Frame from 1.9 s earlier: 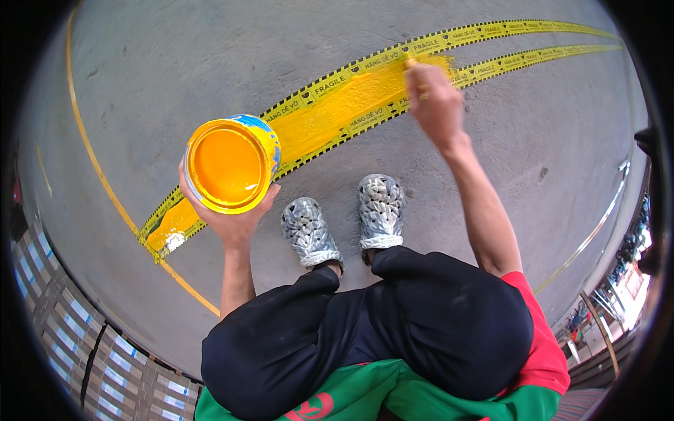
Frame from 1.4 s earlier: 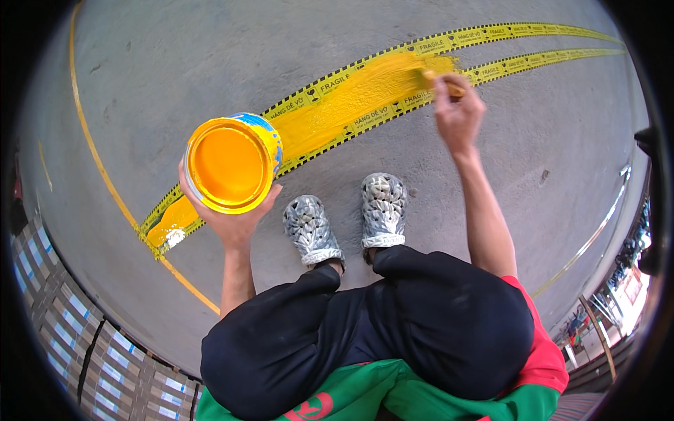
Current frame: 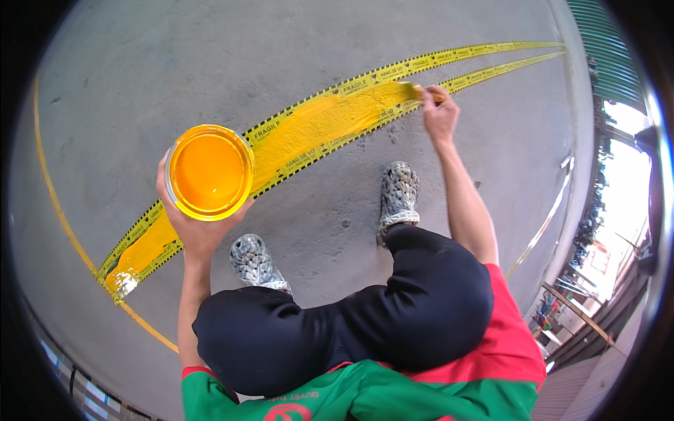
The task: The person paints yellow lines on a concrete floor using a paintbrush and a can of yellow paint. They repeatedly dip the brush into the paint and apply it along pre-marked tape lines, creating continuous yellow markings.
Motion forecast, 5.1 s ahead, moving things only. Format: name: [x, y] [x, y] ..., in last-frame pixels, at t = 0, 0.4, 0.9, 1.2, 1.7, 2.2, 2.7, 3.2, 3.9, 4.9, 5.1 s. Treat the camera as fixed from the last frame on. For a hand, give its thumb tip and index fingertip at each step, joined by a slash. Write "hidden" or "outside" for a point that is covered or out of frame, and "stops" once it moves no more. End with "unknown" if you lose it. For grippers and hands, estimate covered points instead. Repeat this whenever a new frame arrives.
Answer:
open can of yellow paint: [210, 173] [188, 153] [284, 104] [312, 99] [302, 112] [309, 110] [291, 107] [285, 106] [340, 99] [403, 91] [402, 87]
paintbrush with wooden handle: [421, 93] [348, 116] [394, 100] [396, 97] [353, 119] [436, 87] [446, 82] [402, 96] [459, 79] [472, 79] [438, 82]
left hand: [244, 196]/[169, 153] [228, 173]/[137, 148] [314, 133]/[233, 82] [342, 130]/[269, 71] [338, 141]/[253, 90] [342, 139]/[263, 88] [322, 133]/[245, 85] [311, 131]/[242, 84] [358, 130]/[319, 69] [410, 117]/[393, 65] [413, 113]/[389, 60]
right hand: [423, 89]/[423, 87] [356, 116]/[354, 111] [405, 104]/[403, 98] [408, 101]/[405, 96] [363, 119]/[359, 114] [435, 94]/[432, 87] [446, 80]/[444, 79] [408, 93]/[406, 89] [474, 82]/[468, 80] [494, 78]/[488, 75] [456, 77]/[452, 77]

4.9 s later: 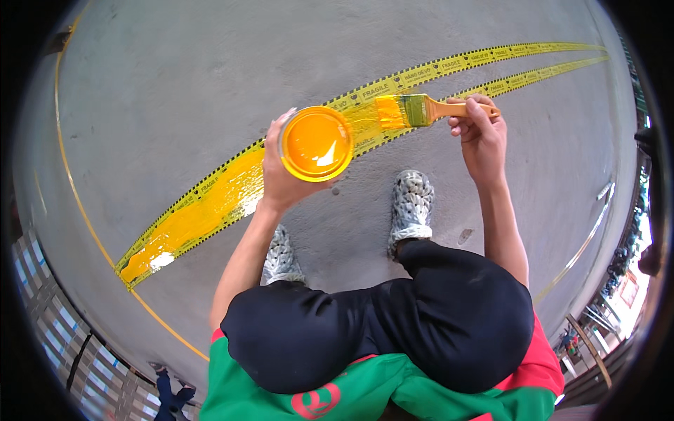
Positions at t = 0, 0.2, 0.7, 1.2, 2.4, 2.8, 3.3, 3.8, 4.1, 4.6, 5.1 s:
open can of yellow paint: [317, 144] [309, 142] [256, 143] [263, 150] [229, 158] [257, 130] [216, 151] [156, 276] [165, 296] [203, 330] [217, 329]
paintbrush with wooden handle: [432, 109] [404, 110] [364, 124] [460, 95] [292, 167] [457, 101] [312, 159] [365, 113] [280, 165] [166, 216] [239, 177]
left hand: [337, 171]/[294, 117] [336, 168]/[281, 115] [303, 174]/[200, 132] [306, 182]/[208, 135] [272, 179]/[178, 151] [307, 157]/[211, 121] [270, 168]/[171, 149] [188, 277]/[137, 285] [189, 297]/[151, 308] [225, 326]/[192, 348] [235, 328]/[207, 348]
right hand: [468, 104]/[460, 99] [430, 100]/[427, 99] [367, 139]/[362, 132] [451, 95]/[451, 91] [294, 167]/[293, 160] [462, 100]/[461, 95] [300, 160]/[301, 155] [359, 115]/[362, 113] [272, 168]/[277, 162] [162, 215]/[165, 210] [228, 179]/[237, 168]

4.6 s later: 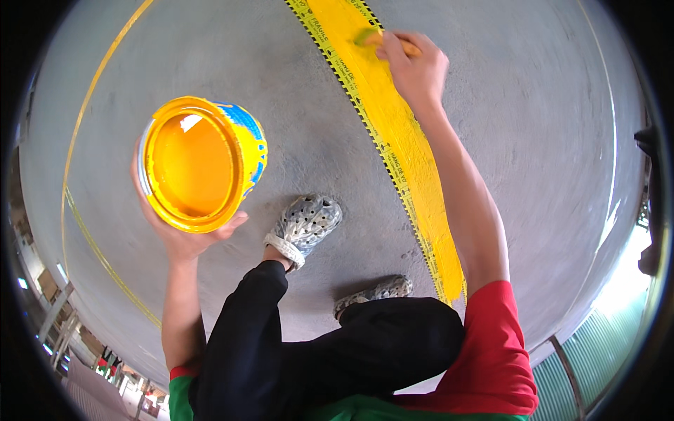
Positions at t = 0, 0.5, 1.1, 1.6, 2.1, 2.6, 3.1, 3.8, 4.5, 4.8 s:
open can of yellow paint: [201, 164] [211, 183] [199, 190] [203, 192] [211, 198] [210, 185] [223, 192] [257, 205] [299, 238] [310, 253]
paintbrush with wooden handle: [383, 42] [430, 168] [339, 11] [386, 94] [388, 84] [346, 11] [431, 202] [421, 152] [421, 242] [403, 229]
left hand: [243, 215]/[139, 144] [247, 230]/[151, 166] [236, 230]/[152, 179] [241, 235]/[156, 185] [249, 238]/[159, 189] [238, 215]/[160, 172] [261, 236]/[166, 175] [295, 259]/[185, 180] [308, 276]/[249, 226] [313, 283]/[276, 244]
right hand: [390, 39]/[389, 40] [430, 155]/[438, 164] [344, 5]/[351, 13] [384, 66]/[393, 78] [391, 73]/[399, 82] outside/[352, 11] [431, 192]/[437, 198] [423, 158]/[424, 162] [399, 248]/[402, 249] [400, 237]/[397, 233]

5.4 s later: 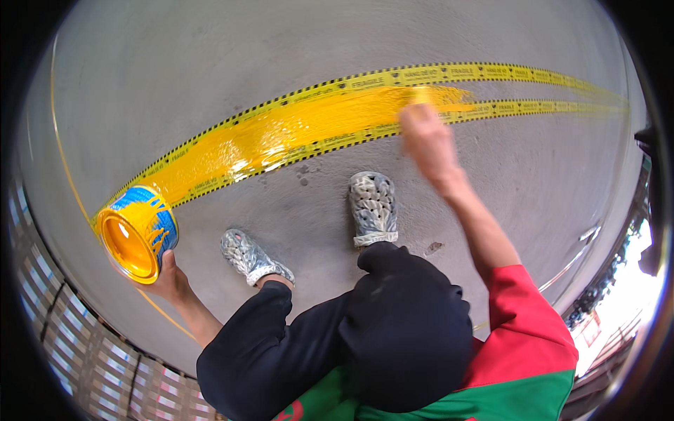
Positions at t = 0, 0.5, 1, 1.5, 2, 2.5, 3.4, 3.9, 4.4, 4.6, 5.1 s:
open can of yellow paint: [137, 234] [125, 224] [210, 65] [275, 65] [267, 65] [279, 63] [276, 62] [286, 65] [289, 66] [290, 68] [283, 71]
paintbrush with wooden handle: [419, 103] [506, 101] [380, 111] [490, 109] [521, 104] [390, 121] [432, 122] [509, 103] [512, 103] [505, 98] [525, 97]
left hand: [166, 254]/[114, 246] [168, 247]/[83, 224] [247, 120]/[141, 49] [305, 114]/[214, 29] [299, 114]/[208, 29] [304, 106]/[230, 20] [304, 112]/[220, 25] [314, 117]/[227, 24] [318, 119]/[231, 20] [318, 124]/[227, 25] [312, 124]/[225, 24]
right hand: [409, 126]/[405, 119] [507, 98]/[499, 99] [389, 108]/[382, 109] [487, 104]/[482, 109] [529, 99]/[521, 106] [401, 114]/[403, 124] [442, 123]/[439, 115] [504, 110]/[506, 104] [512, 102]/[511, 100] [496, 98]/[494, 95] [522, 94]/[520, 93]

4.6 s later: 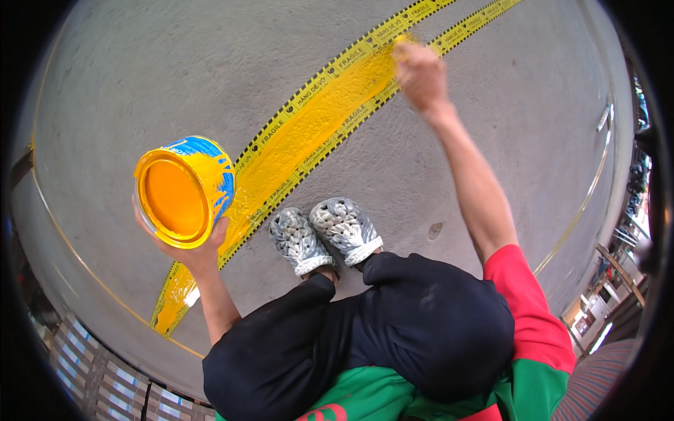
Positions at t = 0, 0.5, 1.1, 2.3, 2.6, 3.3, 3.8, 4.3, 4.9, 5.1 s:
open can of yellow paint: [184, 192] [182, 196] [182, 196] [186, 192] [185, 189] [186, 190] [185, 196] [179, 188] [243, 166] [249, 160]
paintbrush with wooden handle: [403, 51] [424, 34] [391, 73] [403, 73] [372, 108] [317, 144] [365, 79] [409, 58] [230, 185] [235, 161]
left hand: [221, 213]/[138, 192] [219, 214]/[137, 193] [220, 215]/[137, 194] [223, 212]/[141, 190] [223, 207]/[141, 186] [222, 210]/[140, 189] [224, 212]/[139, 193] [224, 207]/[135, 185] [286, 186]/[187, 146] [294, 183]/[191, 140]
right hand: [393, 59]/[392, 55] [418, 34]/[418, 34] [399, 65]/[398, 65] [409, 69]/[409, 76] [383, 93]/[384, 100] [321, 134]/[327, 134] [365, 95]/[363, 95] [409, 56]/[408, 54] [238, 186]/[248, 138] [237, 156]/[250, 118]

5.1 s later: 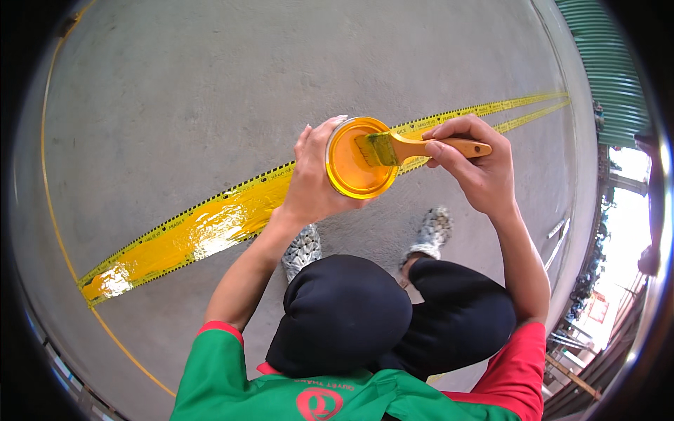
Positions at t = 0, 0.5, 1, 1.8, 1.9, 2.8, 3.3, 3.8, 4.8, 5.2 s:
open can of yellow paint: [362, 158] [389, 137] [398, 134] [374, 142] [373, 143] [365, 136] [364, 131] [359, 127] [266, 164] [247, 199]
paintbrush with wooden handle: [415, 148] [446, 119] [473, 135] [374, 169] [374, 167] [421, 145] [382, 158] [445, 125] [302, 160] [335, 145]
left hand: [368, 189]/[346, 122] [393, 169]/[375, 103] [408, 163]/[384, 105] [393, 169]/[348, 119] [392, 169]/[347, 120] [383, 162]/[340, 111] [382, 156]/[337, 108] [382, 152]/[327, 104] [309, 178]/[211, 167] [290, 206]/[200, 212]
right hand: [431, 146]/[434, 136] [477, 105]/[467, 103] [494, 130]/[486, 129] [387, 167]/[385, 164] [381, 168]/[379, 165] [424, 143]/[421, 144] [387, 156]/[385, 154] [443, 131]/[442, 130] [306, 172]/[306, 172] [343, 142]/[340, 141]

